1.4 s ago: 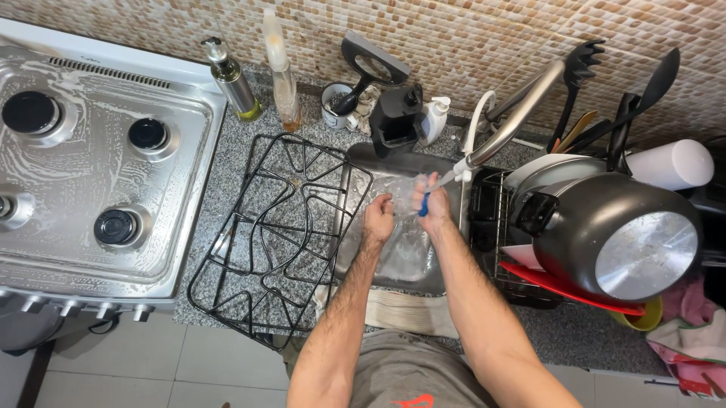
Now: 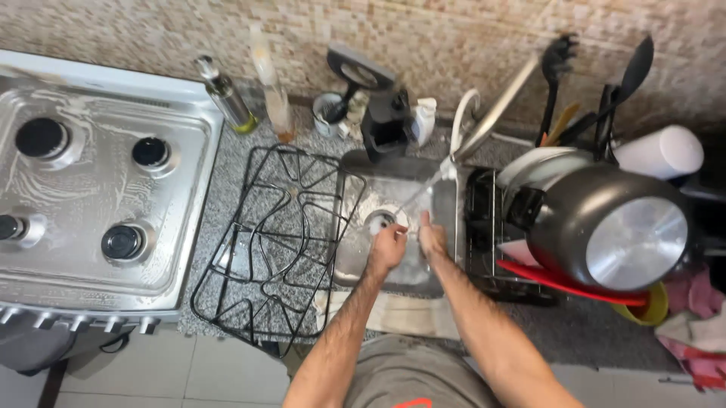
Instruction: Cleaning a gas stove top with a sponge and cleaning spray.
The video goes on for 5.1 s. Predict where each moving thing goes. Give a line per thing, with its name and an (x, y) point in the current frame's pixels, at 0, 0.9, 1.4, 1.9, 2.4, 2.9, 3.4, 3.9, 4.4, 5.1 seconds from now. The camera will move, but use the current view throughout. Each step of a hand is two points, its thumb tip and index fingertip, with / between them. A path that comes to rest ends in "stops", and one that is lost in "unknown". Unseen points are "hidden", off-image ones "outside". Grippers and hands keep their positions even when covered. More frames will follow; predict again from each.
blue sponge: hidden (396, 141) (388, 155) (380, 170) (371, 185) (345, 187) (382, 197) (406, 133) (396, 135) (396, 135)
left hand: (404, 235)/(406, 231) (388, 140)/(393, 132) (393, 125)/(396, 131) (371, 139)/(373, 135) (354, 172)/(349, 162) (320, 218)/(314, 205) (386, 225)/(388, 193) (393, 134)/(405, 128) (386, 157)/(390, 142) (388, 240)/(391, 235)
right hand: (426, 212)/(420, 232) (437, 172)/(431, 169) (435, 146)/(433, 141) (433, 148)/(434, 139) (383, 226)/(378, 218) (342, 199)/(345, 166) (387, 202)/(372, 203) (408, 177)/(400, 180) (425, 199)/(427, 201) (422, 189)/(426, 189)

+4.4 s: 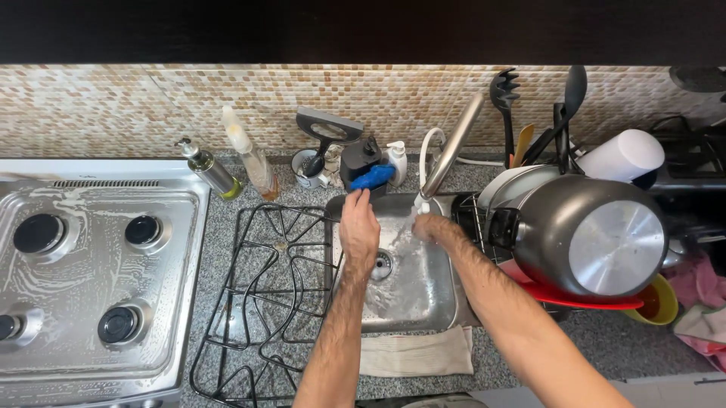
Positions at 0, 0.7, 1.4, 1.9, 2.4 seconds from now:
off-white dish cloth: (408, 352) (408, 352) (409, 355) (409, 339) (393, 336)
left hand: (367, 205)/(369, 191) (383, 285)/(386, 280) (401, 348)/(398, 341) (402, 336)/(401, 334) (356, 344)/(362, 325)
right hand: (416, 233)/(419, 234) (410, 226)/(414, 226) (421, 348)/(421, 326) (426, 343)/(429, 337) (402, 340)/(408, 345)

